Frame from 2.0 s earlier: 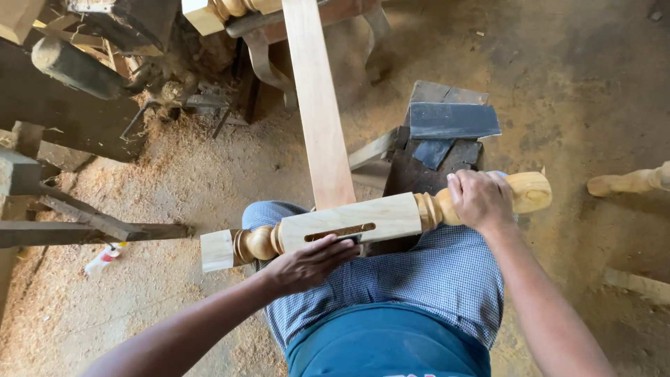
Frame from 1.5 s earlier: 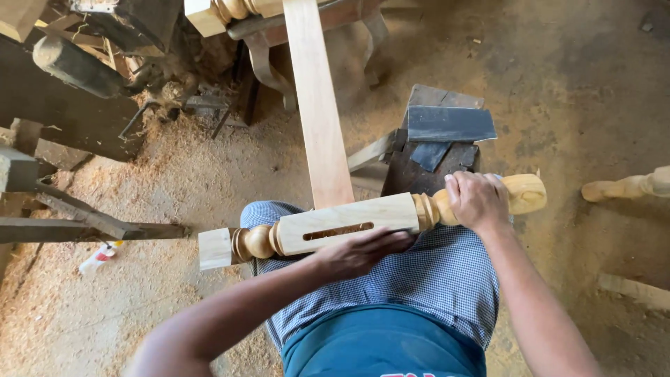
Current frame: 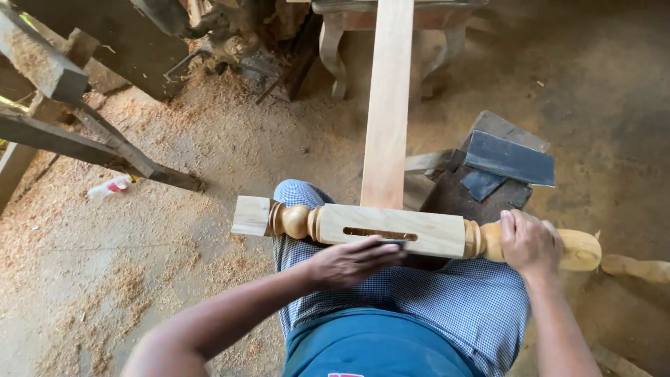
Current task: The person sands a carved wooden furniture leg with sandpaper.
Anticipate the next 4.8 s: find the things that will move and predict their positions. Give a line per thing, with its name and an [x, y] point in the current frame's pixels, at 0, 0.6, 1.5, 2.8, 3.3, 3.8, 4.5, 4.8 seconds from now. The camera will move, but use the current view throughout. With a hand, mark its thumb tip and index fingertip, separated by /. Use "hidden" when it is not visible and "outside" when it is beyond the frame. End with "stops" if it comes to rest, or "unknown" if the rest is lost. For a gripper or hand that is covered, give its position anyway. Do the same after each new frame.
carved wooden leg assembly with crossbar: [387, 220] [391, 218] [386, 217] [477, 16] outside outside [347, 96] [346, 99]
dark folded sandpaper: [390, 244] [442, 244] [219, 208] outside outside outside [143, 120] [155, 127]
left hand: [370, 272]/[402, 257] [419, 270]/[449, 255] [199, 214]/[203, 198] outside outside outside [110, 133]/[131, 107] [127, 141]/[148, 118]
right hand: [506, 213]/[507, 223] [503, 211]/[505, 219] [438, 251]/[454, 204] unknown

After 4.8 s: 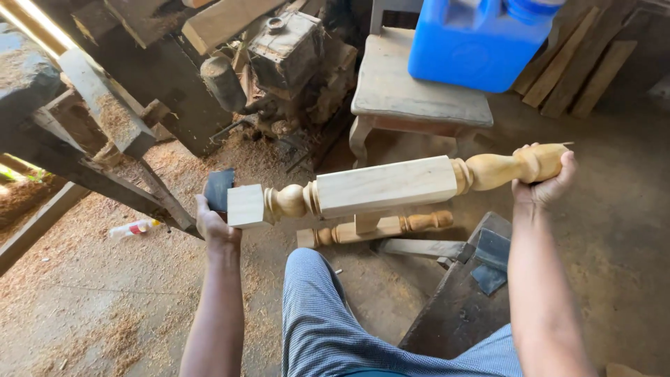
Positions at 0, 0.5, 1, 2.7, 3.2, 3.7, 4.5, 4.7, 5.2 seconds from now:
carved wooden leg assembly with crossbar: [385, 188] [381, 182] [382, 184] [296, 202] [343, 219] [387, 231] [389, 240] [397, 246] [393, 236]
dark folded sandpaper: [219, 188] [218, 197] [218, 214] [75, 165] [153, 212] [194, 238] [202, 286] [243, 260] [344, 259]
left hand: [194, 198]/[214, 180] [192, 207]/[209, 191] [197, 227]/[215, 206] [13, 174]/[59, 153] [125, 224]/[151, 207] [169, 250]/[189, 229] [170, 296]/[196, 273] [242, 280]/[239, 253] [348, 301]/[358, 264]
right hand: [574, 153]/[552, 142] [550, 116]/[533, 120] [525, 113]/[516, 118] [485, 189]/[473, 187] [514, 188]/[505, 187] [553, 187]/[544, 185] [531, 157]/[552, 158] [497, 167]/[527, 150] [450, 181]/[464, 186]

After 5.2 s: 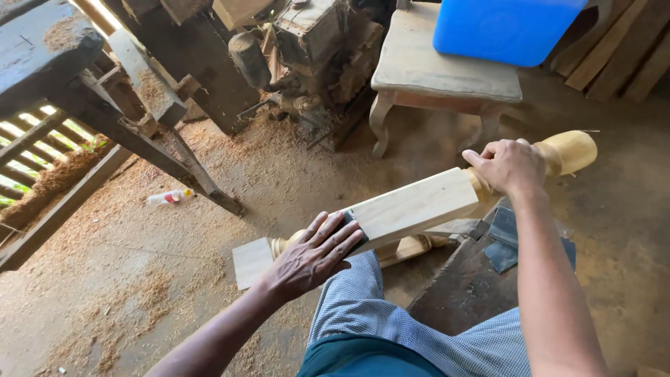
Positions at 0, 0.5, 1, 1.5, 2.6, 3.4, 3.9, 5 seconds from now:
carved wooden leg assembly with crossbar: [403, 212] [398, 214] [395, 215] [408, 221] [398, 216] [400, 221] [400, 217] [389, 206]
dark folded sandpaper: [348, 226] [419, 198] [327, 232] [467, 169] [423, 185] [466, 172] [345, 241] [470, 191]
left hand: [349, 266]/[360, 231] [417, 228]/[436, 197] [323, 269]/[340, 237] [457, 200]/[478, 176] [416, 197]/[433, 176] [454, 186]/[473, 165] [342, 263]/[360, 235] [458, 216]/[479, 190]
right hand: [465, 157]/[480, 164] [465, 152]/[480, 163] [468, 149]/[479, 162] [479, 147]/[483, 161] [483, 147]/[485, 163] [486, 145]/[488, 159] [485, 145]/[488, 159] [479, 137]/[481, 150]

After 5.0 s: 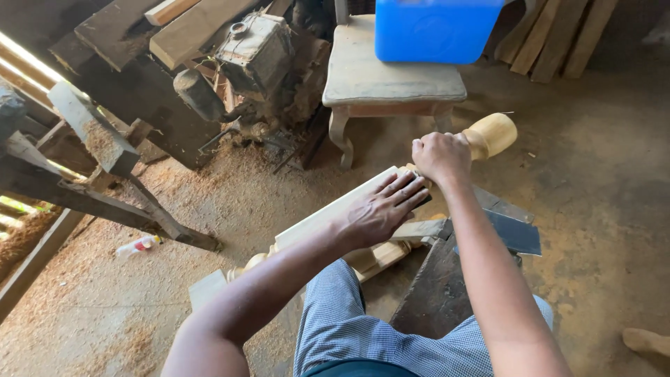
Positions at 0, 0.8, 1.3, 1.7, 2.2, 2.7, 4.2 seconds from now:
carved wooden leg assembly with crossbar: [348, 218] [341, 208] [339, 207] [337, 204] [337, 210] stops
dark folded sandpaper: [415, 193] [408, 180] [411, 172] [365, 201] [373, 199] [373, 194] [401, 182]
left hand: [407, 219]/[423, 191] [397, 210]/[417, 190] [405, 203]/[422, 179] [358, 237]/[377, 209] [365, 230]/[385, 209] [366, 229]/[386, 206] [398, 215]/[416, 188]
right hand: [419, 138]/[425, 150] [412, 133]/[418, 145] [411, 130]/[418, 142] [410, 127]/[416, 142] [412, 115]/[416, 112] [411, 115]/[414, 115] [415, 117]/[417, 120]

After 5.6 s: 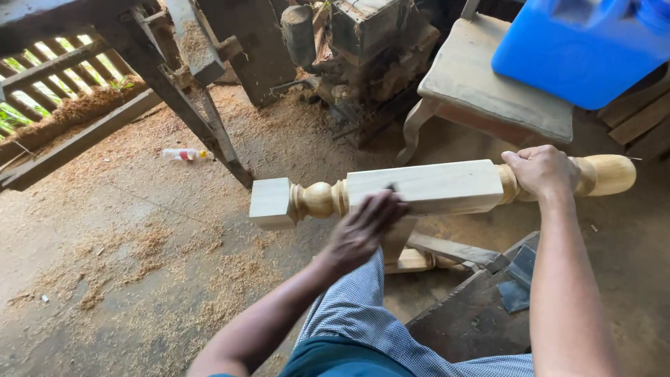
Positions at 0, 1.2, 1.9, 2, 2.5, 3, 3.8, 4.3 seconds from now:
carved wooden leg assembly with crossbar: [421, 191] [417, 192] [417, 207] [412, 210] [410, 207] [415, 211] [417, 217] [415, 230]
dark folded sandpaper: [387, 197] [429, 181] [365, 160] [362, 159] [329, 160] [308, 164] [319, 172] [343, 215]
left hand: [385, 224]/[401, 204] [426, 212]/[441, 186] [370, 172]/[371, 154] [358, 166]/[357, 150] [319, 163]/[326, 146] [293, 174]/[304, 158] [300, 178]/[311, 162] [338, 231]/[347, 205]
right hand: [505, 155]/[512, 161] [503, 153]/[509, 160] [496, 168]/[504, 150] [406, 212]/[411, 179] [473, 173]/[501, 154] [402, 200]/[403, 189] [382, 221]/[379, 193] [481, 191]/[490, 184]

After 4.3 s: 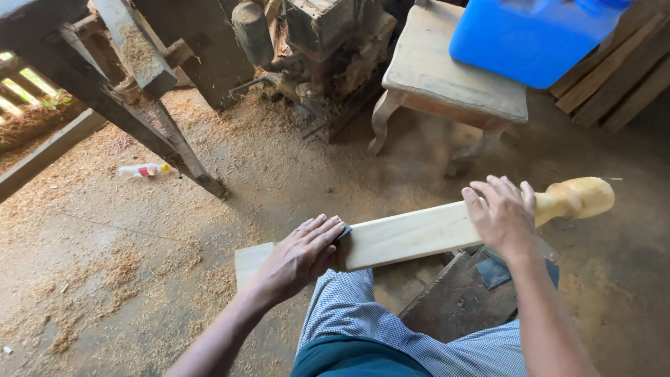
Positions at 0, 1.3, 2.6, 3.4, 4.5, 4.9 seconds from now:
carved wooden leg assembly with crossbar: [406, 236] [406, 229] [405, 226] [407, 229] [421, 250] [422, 253]
dark folded sandpaper: [337, 235] [335, 218] [325, 215] [375, 209] [398, 224] [461, 214]
left hand: [334, 252]/[339, 223] [328, 245]/[345, 218] [328, 248]/[344, 219] [369, 239]/[392, 218] [383, 260]/[417, 236] [445, 247]/[481, 228]
right hand: [469, 193]/[475, 183] [482, 187]/[470, 197] [486, 181]/[467, 193] [488, 184]/[471, 194] [514, 210]/[539, 175] [526, 213]/[572, 184]

